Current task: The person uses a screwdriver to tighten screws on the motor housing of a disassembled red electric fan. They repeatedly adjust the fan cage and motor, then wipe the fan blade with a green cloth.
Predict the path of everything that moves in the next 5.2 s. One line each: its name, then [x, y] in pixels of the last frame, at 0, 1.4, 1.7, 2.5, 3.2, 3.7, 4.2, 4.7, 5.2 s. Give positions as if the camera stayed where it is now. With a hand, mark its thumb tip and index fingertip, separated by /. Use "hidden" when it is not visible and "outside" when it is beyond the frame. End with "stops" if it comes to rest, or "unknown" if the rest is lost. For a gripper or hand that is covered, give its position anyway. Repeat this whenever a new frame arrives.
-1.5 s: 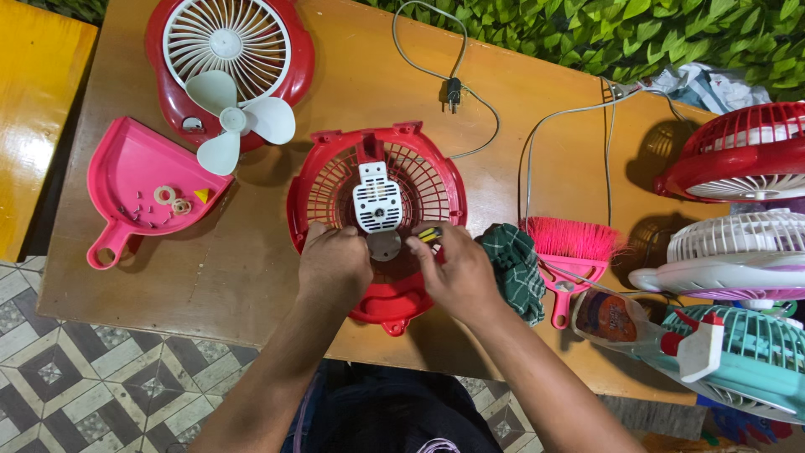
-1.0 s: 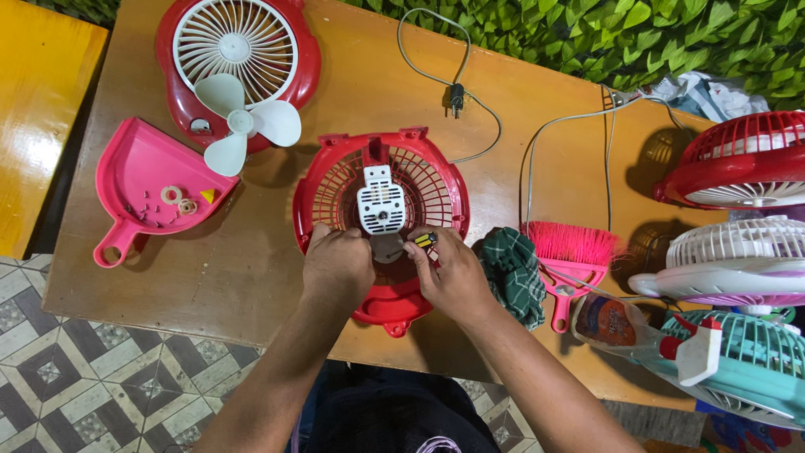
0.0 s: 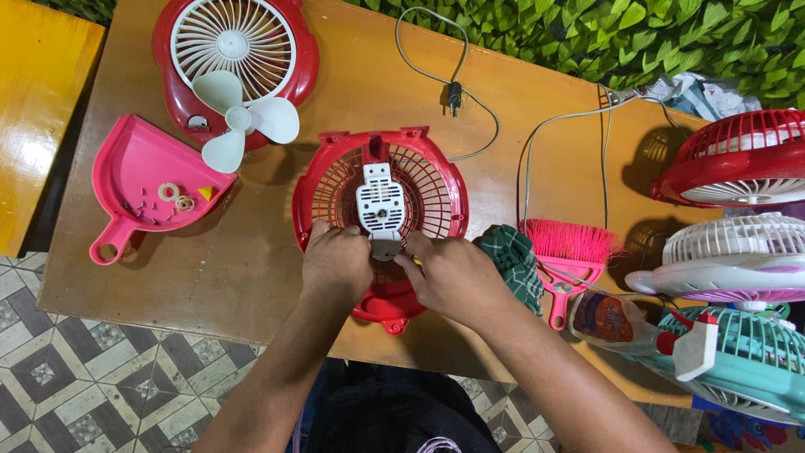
yellow and black screwdriver: [415, 258] [409, 257] [422, 253] [464, 238] hidden hidden hidden hidden hidden
right hand: [402, 263]/[415, 251] [417, 271]/[414, 257] [412, 274]/[411, 263] [444, 213]/[449, 224] [401, 258]/[393, 252] [396, 267]/[391, 250] [378, 275]/[385, 259] [397, 268]/[388, 255] [399, 264]/[387, 251]

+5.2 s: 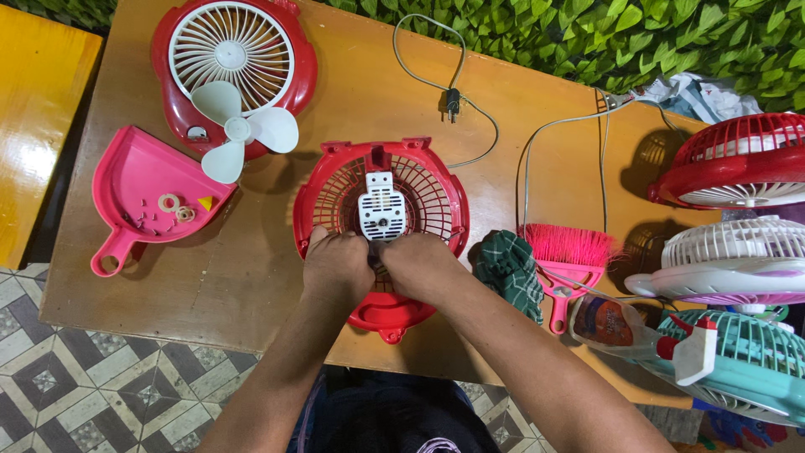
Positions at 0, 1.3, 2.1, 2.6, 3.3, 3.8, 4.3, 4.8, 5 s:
yellow and black screwdriver: hidden [469, 264] [473, 262] [472, 264] [456, 255] [445, 257] [444, 261] [434, 266] [424, 269]
left hand: [360, 262]/[360, 262] [376, 262]/[367, 259] [391, 257]/[390, 257] [398, 260]/[389, 254] [341, 272]/[339, 274] [349, 274]/[348, 287] stops
right hand: [400, 269]/[388, 256] [461, 261]/[460, 257] [466, 261]/[463, 257] [466, 262]/[462, 258] [446, 254]/[452, 246] [436, 258]/[439, 251] [432, 262]/[437, 253] [424, 267]/[431, 258] [413, 274]/[422, 265]

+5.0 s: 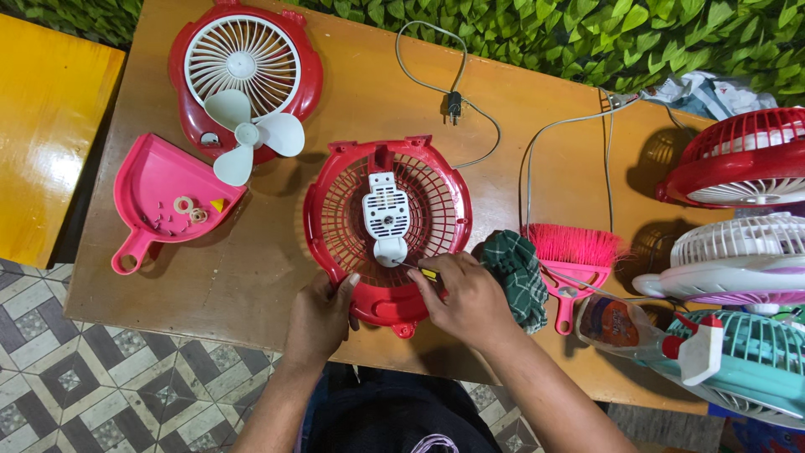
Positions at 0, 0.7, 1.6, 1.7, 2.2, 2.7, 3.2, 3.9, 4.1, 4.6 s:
yellow and black screwdriver: [426, 272] [400, 264] [401, 266] [399, 266] [399, 264] [400, 264] [400, 260] hidden hidden hidden
left hand: [354, 276]/[357, 286] [355, 276]/[356, 285] [356, 277]/[357, 286] [356, 277]/[357, 285] [356, 277]/[356, 288] [355, 277]/[355, 289] [354, 277]/[354, 290] [352, 276]/[353, 287] [352, 276]/[353, 286] [349, 275]/[294, 244]
right hand: [416, 277]/[425, 267] [405, 279]/[420, 274] [409, 281]/[419, 273] [406, 281]/[417, 273] [404, 279]/[416, 271] [408, 275]/[427, 263] [408, 255]/[432, 262] [426, 289]/[410, 270] stops

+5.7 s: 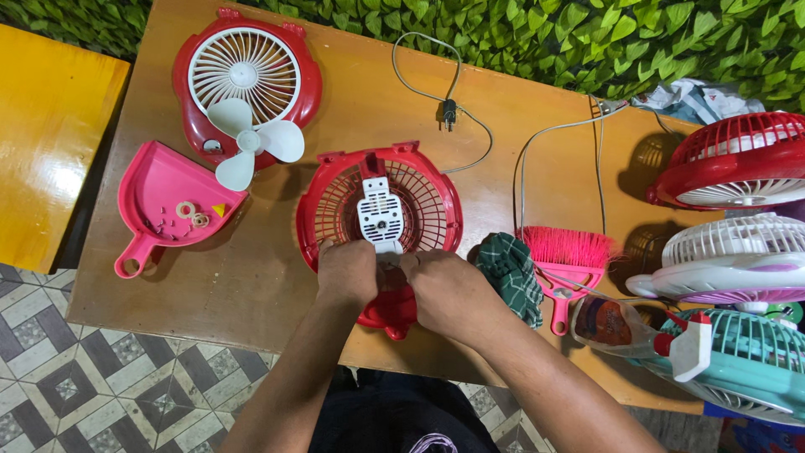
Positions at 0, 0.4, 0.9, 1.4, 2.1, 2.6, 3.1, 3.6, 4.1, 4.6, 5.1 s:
left hand: [375, 275]/[366, 269] [390, 276]/[375, 264] [377, 272]/[371, 268] [378, 266]/[370, 271] [387, 266]/[376, 266] [349, 272]/[362, 293] [355, 263]/[363, 300] [355, 265]/[361, 293] [355, 263]/[361, 269] [356, 271]/[364, 283] [169, 351]/[174, 352]
right hand: [424, 291]/[416, 274] [418, 290]/[414, 276] [400, 280]/[395, 265] [380, 276]/[390, 273] [421, 280]/[418, 259] [428, 278]/[424, 261] [419, 270]/[414, 264] [418, 277]/[407, 264] [427, 270]/[417, 254] [416, 265]/[407, 246] [405, 267]/[415, 252]

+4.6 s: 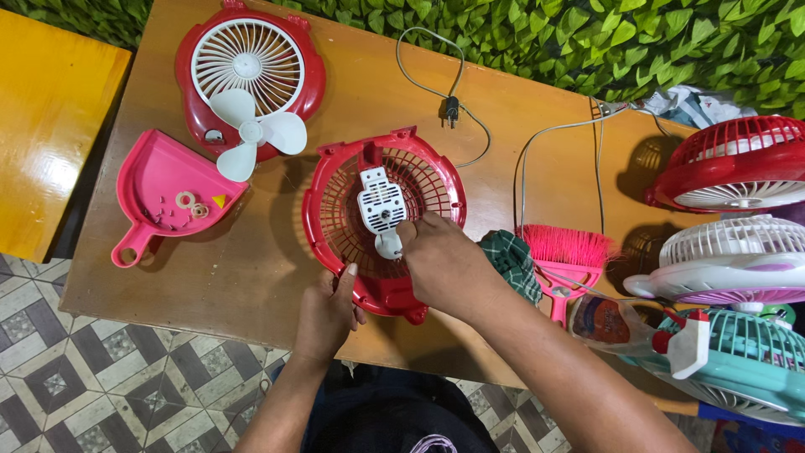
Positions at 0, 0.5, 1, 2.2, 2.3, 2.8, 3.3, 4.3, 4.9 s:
red fan cage with white motor: [384, 221] [383, 226] [383, 226] [388, 223] [388, 219] [389, 219] [396, 221] [397, 216] [408, 219]
yellow and black screwdriver: hidden hidden hidden [430, 225] [399, 235] [379, 249] [381, 252] [477, 264] [180, 210]
left hand: [356, 266]/[362, 278] [163, 344]/[168, 345] [147, 374]/[151, 376] [352, 263]/[348, 295] [350, 261]/[352, 286] [346, 259]/[347, 282] [349, 258]/[348, 274] [322, 255]/[328, 263] [257, 288]/[246, 283]
right hand: [417, 259]/[408, 240] [406, 261]/[416, 247] [403, 258]/[405, 244] [416, 232]/[417, 223] [401, 249]/[401, 236] [387, 256]/[377, 245] [384, 260]/[390, 245] [451, 263]/[450, 260] [178, 223]/[188, 203]

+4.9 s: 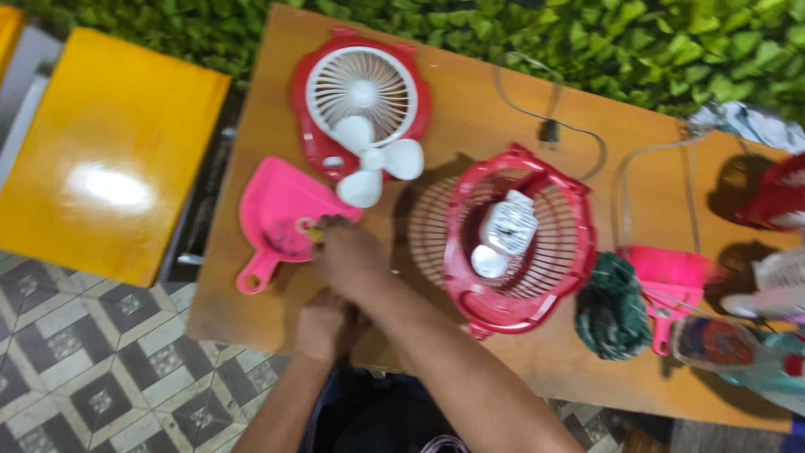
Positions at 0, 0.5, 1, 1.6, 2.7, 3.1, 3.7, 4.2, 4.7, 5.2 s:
red fan cage with white motor: [518, 242] [518, 242] [518, 242] [527, 266] [436, 224] [446, 229] [458, 234] [438, 234] [430, 233] [422, 234]
yellow and black screwdriver: [316, 234] [281, 211] [261, 215] [565, 325] [614, 324] [584, 257] [520, 230] [553, 220] [557, 222] [595, 244]
left hand: [368, 308]/[357, 303] [354, 303]/[351, 295] [358, 310]/[353, 297] [374, 299]/[363, 303] [387, 233]/[375, 209] [398, 231]/[391, 210] [486, 255]/[494, 231] [530, 220]/[529, 211] [532, 215]/[527, 208] [510, 215]/[501, 211]
right hand: [316, 247]/[320, 226] [274, 222]/[290, 212] [276, 228]/[279, 212] [530, 317]/[531, 307] [594, 317]/[589, 316] [562, 251]/[561, 245] [531, 232]/[522, 226] [540, 219]/[539, 213] [540, 213]/[533, 211] [585, 226]/[575, 218]

